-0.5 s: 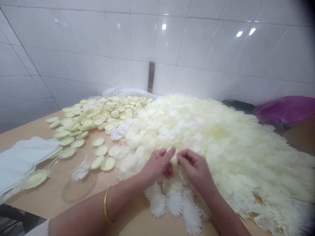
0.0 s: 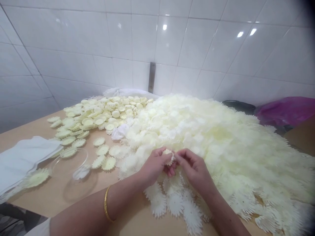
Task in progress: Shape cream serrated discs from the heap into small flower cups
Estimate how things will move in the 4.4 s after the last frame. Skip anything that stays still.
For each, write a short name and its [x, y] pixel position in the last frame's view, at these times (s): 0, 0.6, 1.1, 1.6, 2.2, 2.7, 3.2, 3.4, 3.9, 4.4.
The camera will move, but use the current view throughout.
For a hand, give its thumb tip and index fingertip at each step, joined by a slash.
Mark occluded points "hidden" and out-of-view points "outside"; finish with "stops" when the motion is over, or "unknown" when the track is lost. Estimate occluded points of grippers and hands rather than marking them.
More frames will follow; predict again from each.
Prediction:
small stack of cream serrated discs: [169, 157] [173, 163] [170, 161] [173, 159] [169, 156] [172, 158] stops
left hand: [177, 157]/[176, 158] [178, 154]/[182, 162] [173, 148]/[181, 159] [175, 163]/[177, 154] [180, 158]/[178, 157] [182, 161]/[182, 158] [183, 162]/[183, 159] [183, 165]/[181, 159] [183, 167]/[182, 159] [180, 155]/[179, 160]

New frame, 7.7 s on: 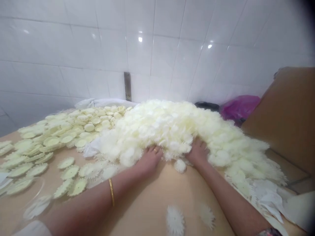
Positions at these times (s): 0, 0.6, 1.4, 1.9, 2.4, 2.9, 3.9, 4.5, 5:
large heap of thin cream petal discs: [177, 132] [178, 138] [171, 140] stops
left hand: [158, 162]/[163, 160] [155, 166]/[159, 168] [158, 153]/[162, 148] [158, 151]/[158, 156] [156, 148]/[156, 155] [159, 154]/[158, 157] [153, 147]/[157, 160] [156, 149]/[156, 159] [156, 149]/[157, 154]
right hand: [184, 149]/[191, 137] [209, 179]/[205, 161] [175, 179]/[187, 195] [161, 144]/[158, 146] [156, 156]/[153, 153] [161, 154]/[161, 152] [160, 155]/[158, 155] [162, 152]/[160, 156] [161, 157]/[156, 158]

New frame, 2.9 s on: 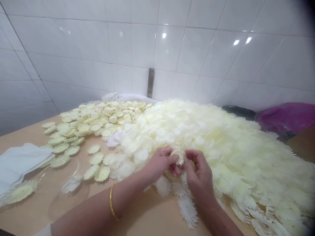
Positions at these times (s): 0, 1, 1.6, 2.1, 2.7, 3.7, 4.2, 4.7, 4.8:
left hand: [184, 157]/[181, 161] [178, 148]/[180, 163] [180, 151]/[178, 161] [181, 152]/[180, 156] [174, 162]/[177, 152] [183, 153]/[181, 163] [182, 155]/[180, 168] [183, 155]/[179, 166] [182, 155]/[178, 165]
right hand: [186, 158]/[185, 155] [184, 159]/[181, 159] [187, 156]/[183, 160] [185, 161]/[179, 161] [189, 154]/[189, 162] [186, 159]/[181, 160] stops

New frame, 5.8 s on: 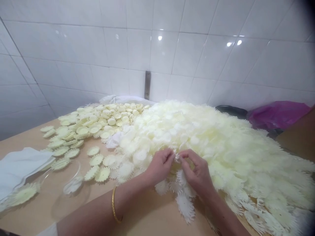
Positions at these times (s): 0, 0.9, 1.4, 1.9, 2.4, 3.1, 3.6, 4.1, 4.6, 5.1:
left hand: [174, 155]/[171, 163] [175, 156]/[172, 162] [182, 157]/[177, 156] [178, 153]/[172, 155] [184, 161]/[182, 165] [181, 159]/[184, 164] [183, 158]/[189, 160] [174, 151]/[180, 153] [178, 151]/[181, 158] [180, 152]/[182, 156]
right hand: [182, 158]/[180, 161] [192, 149]/[192, 159] [190, 151]/[190, 160] [181, 155]/[182, 151] [183, 155]/[181, 162] [186, 148]/[186, 159] [205, 143]/[201, 149] [178, 160]/[176, 159] [183, 162]/[176, 162] [185, 158]/[182, 162]

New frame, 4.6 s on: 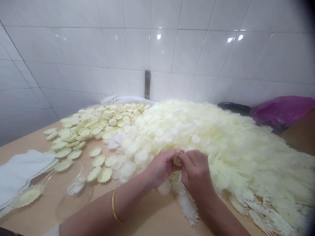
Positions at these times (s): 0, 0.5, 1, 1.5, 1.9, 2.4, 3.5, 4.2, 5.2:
small stack of cream serrated discs: [177, 159] [179, 158] [177, 157] [175, 155] [181, 161] [178, 164] [172, 161] [173, 163] [168, 155]
left hand: [179, 151]/[183, 157] [181, 151]/[183, 156] [183, 157]/[182, 153] [184, 160]/[179, 156] [188, 160]/[188, 165] [182, 162]/[185, 170] [182, 157]/[176, 160] [182, 153]/[174, 161] [180, 149]/[176, 157]
right hand: [185, 161]/[177, 161] [187, 157]/[184, 161] [184, 158]/[182, 160] [179, 159]/[179, 161] [193, 148]/[195, 160] [193, 146]/[194, 157] [198, 159]/[189, 153] [184, 162]/[181, 158] [198, 152]/[196, 156]

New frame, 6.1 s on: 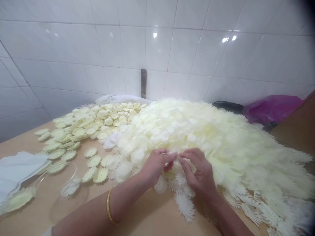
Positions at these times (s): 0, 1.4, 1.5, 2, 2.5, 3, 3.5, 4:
left hand: [177, 153]/[170, 160] [178, 158]/[172, 160] [179, 157]/[172, 161] [180, 156]/[172, 160] [179, 156]/[171, 160] [178, 155]/[173, 161] [177, 148]/[180, 162] [182, 160]/[179, 164]
right hand: [183, 160]/[179, 158] [184, 158]/[180, 158] [184, 158]/[180, 159] [180, 160]/[176, 163] [194, 150]/[193, 155] [192, 150]/[191, 159] [187, 154]/[186, 159] [193, 151]/[191, 150]

